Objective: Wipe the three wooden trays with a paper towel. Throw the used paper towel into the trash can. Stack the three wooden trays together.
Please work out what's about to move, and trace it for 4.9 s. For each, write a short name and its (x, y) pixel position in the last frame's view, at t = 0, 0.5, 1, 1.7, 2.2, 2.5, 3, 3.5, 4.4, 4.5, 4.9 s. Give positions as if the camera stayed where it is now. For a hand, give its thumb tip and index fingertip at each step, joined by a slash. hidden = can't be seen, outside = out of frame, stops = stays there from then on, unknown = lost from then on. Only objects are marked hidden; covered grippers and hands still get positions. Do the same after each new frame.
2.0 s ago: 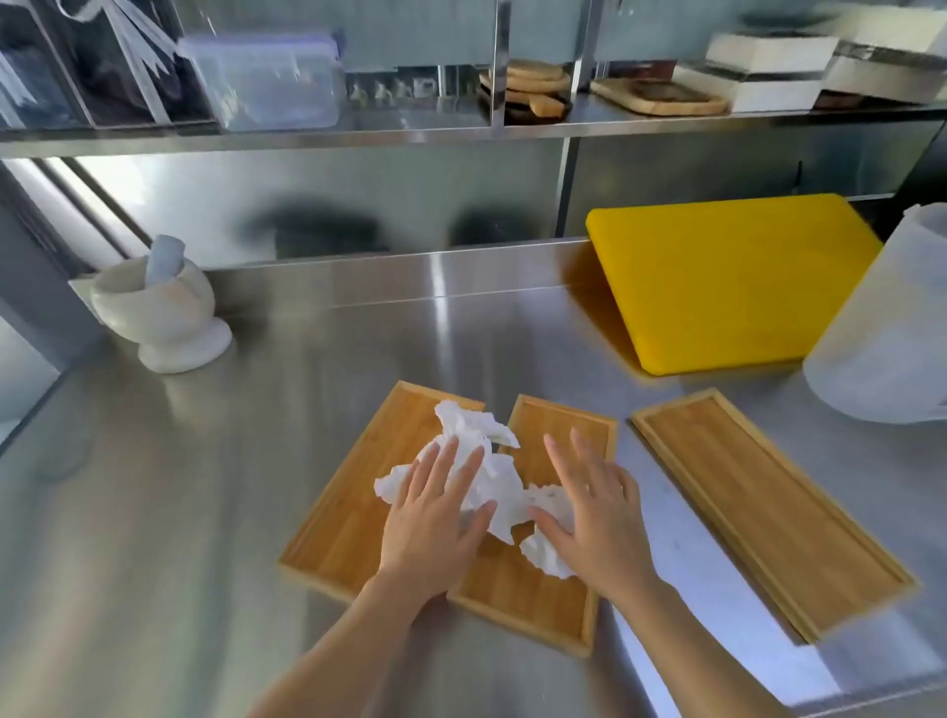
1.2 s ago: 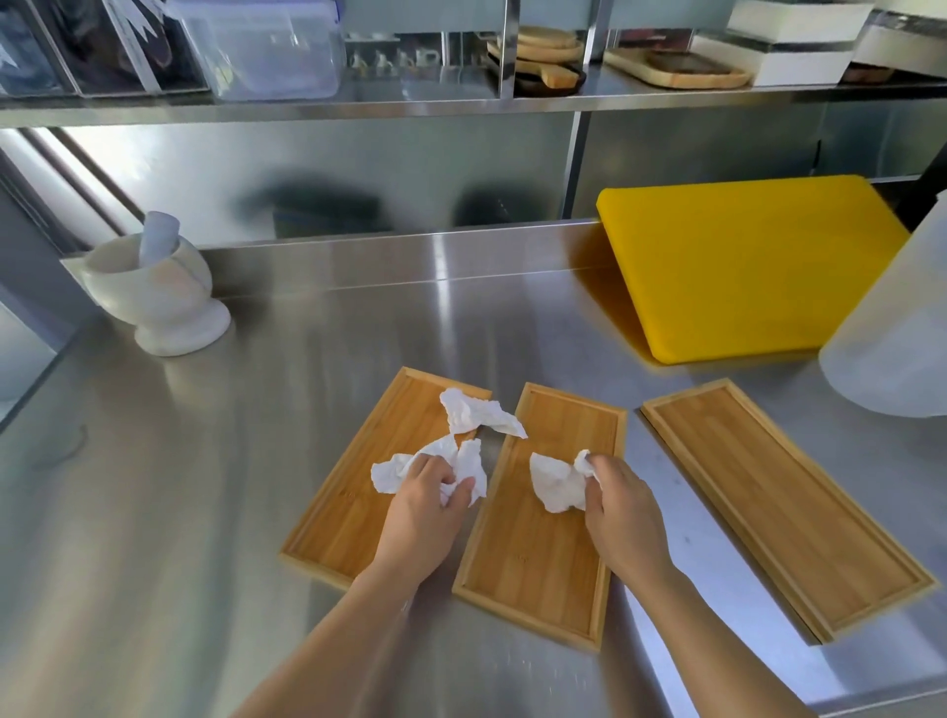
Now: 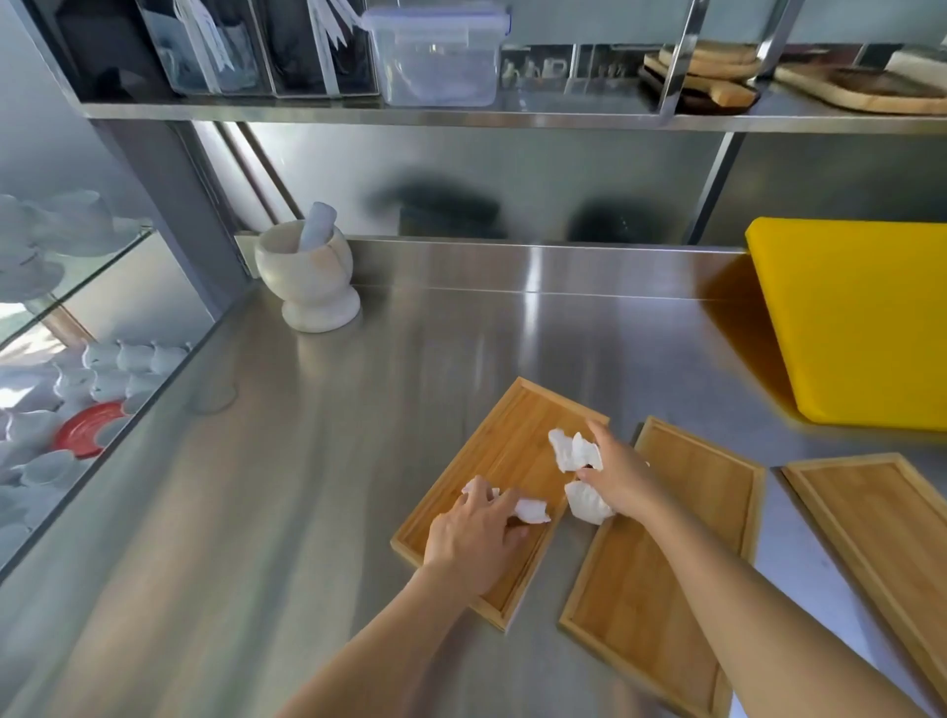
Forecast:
crumpled white paper towel: (513, 506) (496, 522) (636, 624) outside outside outside outside outside hidden hidden hidden
crumpled white paper towel: (587, 500) (631, 519) (875, 610) outside outside outside outside outside hidden hidden hidden
small white paper towel piece: (574, 450) (630, 474) hidden hidden hidden hidden hidden hidden hidden hidden hidden
rectangular wooden tray: (892, 555) (892, 555) (892, 555) (892, 555) (892, 555) (892, 555) (892, 555) (892, 555) (935, 600) (943, 598) outside
left hand: (525, 518)/(522, 482) (514, 485)/(500, 510) (638, 536)/(665, 516) outside outside outside outside outside outside/(945, 671) outside outside
right hand: (578, 463)/(588, 415) (618, 456)/(627, 479) (844, 551)/(853, 556) outside outside outside outside outside outside outside outside

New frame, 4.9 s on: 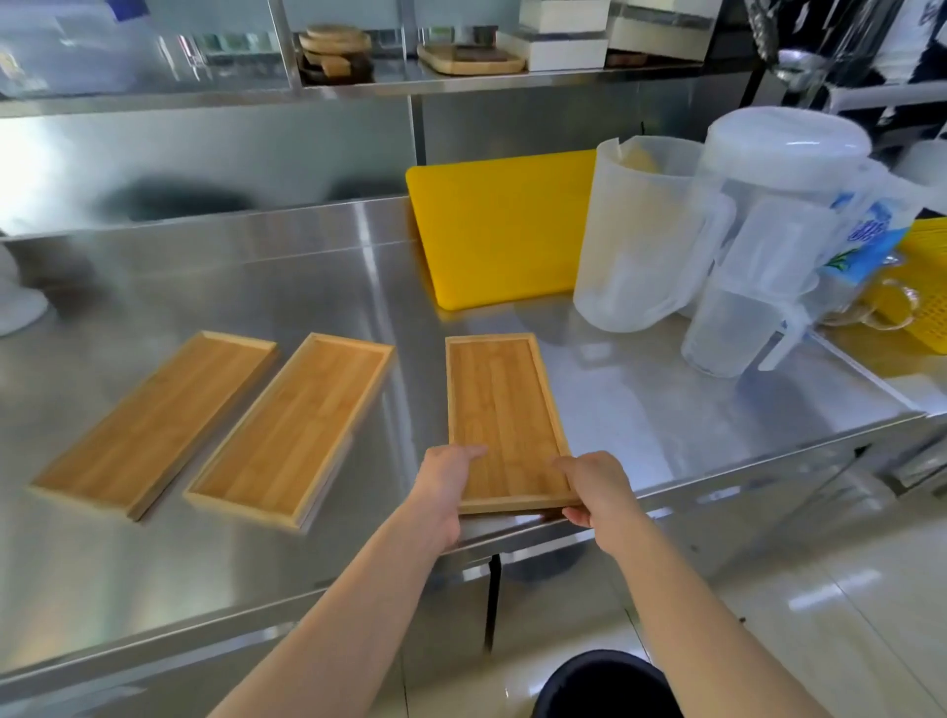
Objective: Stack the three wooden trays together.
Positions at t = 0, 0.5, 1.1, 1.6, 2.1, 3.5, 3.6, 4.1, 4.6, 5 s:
rectangular wooden tray: (503, 419) (489, 416) (354, 378) (289, 410) (286, 417) (293, 413) (291, 412) (271, 409) stops
rectangular wooden tray: (158, 422) (158, 422) (158, 422) (158, 422) (158, 422) (158, 422) (158, 422) (158, 422) (140, 422) (138, 409)
left hand: (494, 443)/(473, 447) (452, 444)/(448, 451) (267, 417)/(283, 421) (205, 431)/(217, 445) (194, 438)/(201, 433) (228, 498)/(216, 487) (227, 499)/(213, 487) (128, 437)/(119, 419) (77, 447)/(69, 443) (63, 433)/(55, 462)
right hand: (554, 457)/(566, 460) (545, 453)/(558, 464) (374, 425)/(383, 436) (293, 462)/(301, 477) (292, 475)/(311, 476) (315, 503)/(327, 491) (314, 502)/(326, 490) (167, 445)/(197, 428) (66, 431)/(140, 440) (165, 420)/(174, 432)

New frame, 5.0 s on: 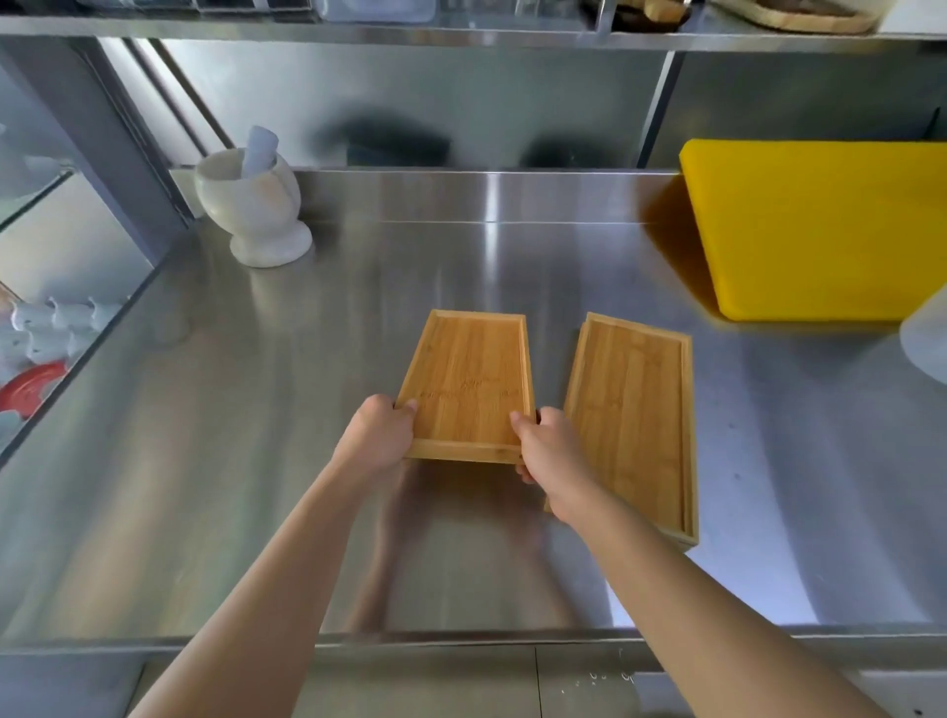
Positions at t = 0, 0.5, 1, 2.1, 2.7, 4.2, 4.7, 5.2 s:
rectangular wooden tray: (632, 422) (632, 422) (632, 422) (640, 431) (638, 431) (634, 424) (630, 426) (617, 403)
rectangular wooden tray: (471, 385) (617, 393) (638, 411) (634, 412) (634, 411) (630, 409) (626, 412) (613, 387)
left hand: (409, 397)/(406, 426) (559, 409)/(541, 439) (580, 423)/(561, 436) (572, 501)/(561, 482) (562, 502)/(565, 483) (573, 399)/(581, 448) (622, 400)/(567, 435) (576, 415)/(564, 427)
right hand: (518, 408)/(514, 419) (692, 438)/(693, 452) (694, 473)/(696, 482) (668, 529)/(683, 522) (668, 530)/(682, 512) (690, 447)/(676, 467) (685, 469)/(673, 473) (702, 448)/(671, 460)

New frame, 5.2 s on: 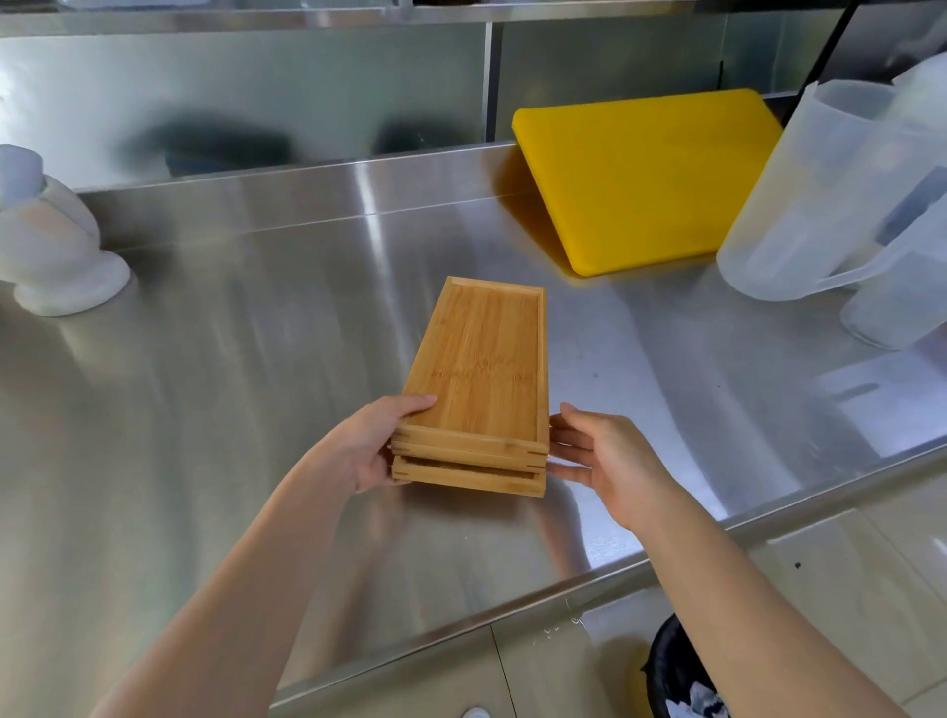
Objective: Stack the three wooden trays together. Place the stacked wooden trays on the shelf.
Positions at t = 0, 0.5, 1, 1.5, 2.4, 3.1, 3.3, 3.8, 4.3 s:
rectangular wooden tray: (479, 382) (473, 369) (417, 218) (350, 37) outside outside outside stops
rectangular wooden tray: (478, 403) (474, 390) (422, 244) (357, 66) outside outside stops
rectangular wooden tray: (479, 366) (472, 351) (414, 196) (344, 10) outside outside outside stops
left hand: (442, 403)/(438, 418) (439, 399)/(446, 409) (381, 254)/(384, 268) (310, 52)/(297, 39) outside (290, 13)/outside (286, 0)/outside outside outside
right hand: (560, 407)/(539, 424) (522, 399)/(516, 403) (476, 246)/(473, 255) (412, 55)/(420, 63) outside (338, 18)/(340, 3) (340, 11)/(345, 3) outside outside

